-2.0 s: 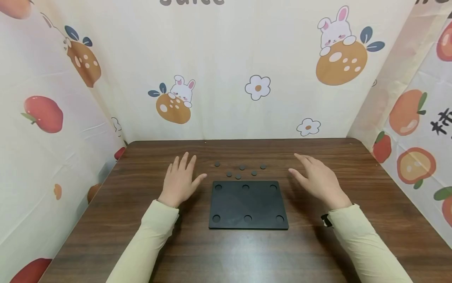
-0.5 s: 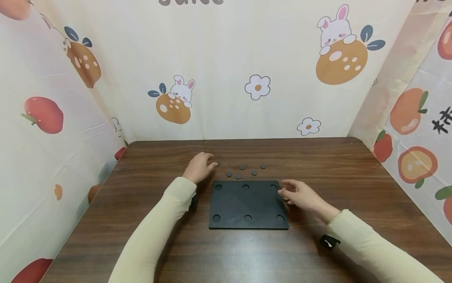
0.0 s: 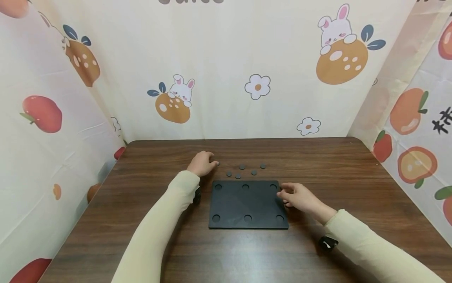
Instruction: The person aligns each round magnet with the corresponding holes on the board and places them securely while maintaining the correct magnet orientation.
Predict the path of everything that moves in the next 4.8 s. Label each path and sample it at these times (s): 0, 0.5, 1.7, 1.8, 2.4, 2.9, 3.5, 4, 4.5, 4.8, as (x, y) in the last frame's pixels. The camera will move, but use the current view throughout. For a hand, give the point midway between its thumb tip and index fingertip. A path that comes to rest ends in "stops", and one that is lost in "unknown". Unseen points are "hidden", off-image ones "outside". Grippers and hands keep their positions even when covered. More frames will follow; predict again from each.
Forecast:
small round black magnet: (217, 164) (216, 165) (216, 165) (216, 165) (216, 168) (215, 170) (214, 175) (215, 181) (218, 185) (218, 186)
left hand: (216, 159) (215, 162) (217, 164) (217, 165) (216, 167) (215, 170) (213, 175) (215, 181) (217, 187) (218, 188)

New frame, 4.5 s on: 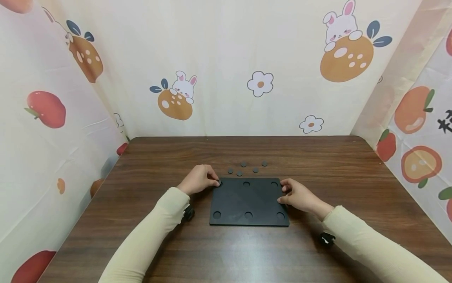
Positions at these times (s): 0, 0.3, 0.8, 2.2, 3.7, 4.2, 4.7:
left hand: (218, 184) (219, 186) (219, 186) (221, 183) (232, 169) stops

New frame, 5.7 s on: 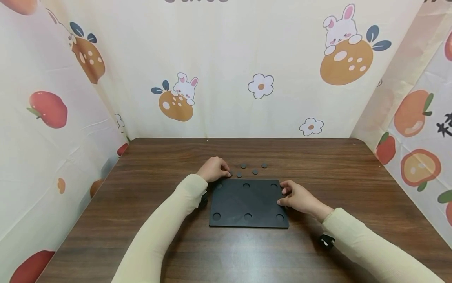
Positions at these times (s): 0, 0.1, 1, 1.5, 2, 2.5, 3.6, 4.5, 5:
small round black magnet: (230, 174) (229, 174) (226, 178) (223, 183) (220, 189) (218, 196) (216, 213) stops
left hand: (231, 175) (230, 175) (226, 179) (223, 184) (219, 190) (217, 197) (215, 215) stops

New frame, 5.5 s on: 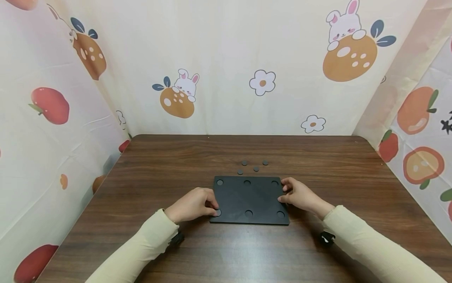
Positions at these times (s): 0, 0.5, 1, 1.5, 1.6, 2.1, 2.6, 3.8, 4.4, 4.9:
left hand: (218, 215) (220, 212) (227, 193) (237, 175) (237, 173) (240, 167) (243, 165) (242, 172) stops

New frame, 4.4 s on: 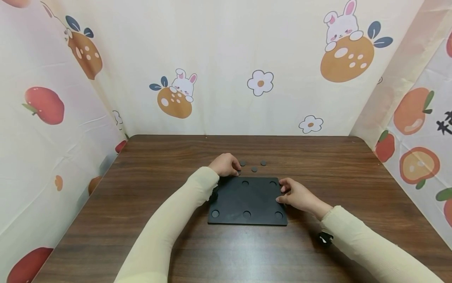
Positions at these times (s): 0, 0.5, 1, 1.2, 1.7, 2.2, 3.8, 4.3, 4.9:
small round black magnet: (238, 173) (238, 172) (239, 173) (240, 173) (240, 173) (242, 177) (246, 183) stops
left hand: (240, 173) (239, 174) (241, 176) (241, 175) (241, 174) (243, 178) (248, 185) stops

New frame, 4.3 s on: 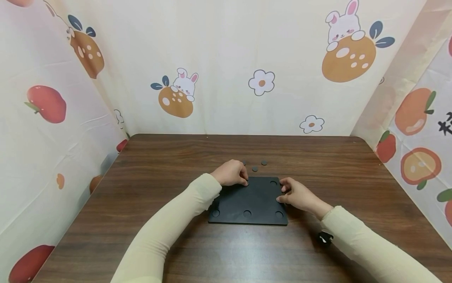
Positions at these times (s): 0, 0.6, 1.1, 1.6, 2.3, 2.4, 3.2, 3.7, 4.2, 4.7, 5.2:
left hand: (249, 185) (248, 183) (239, 175) (223, 173) (212, 191) (212, 193) (213, 199) stops
right hand: (279, 191) (279, 191) (279, 191) (279, 191) (279, 191) (279, 191) (279, 191) (279, 191) (279, 178) (275, 158) (268, 155)

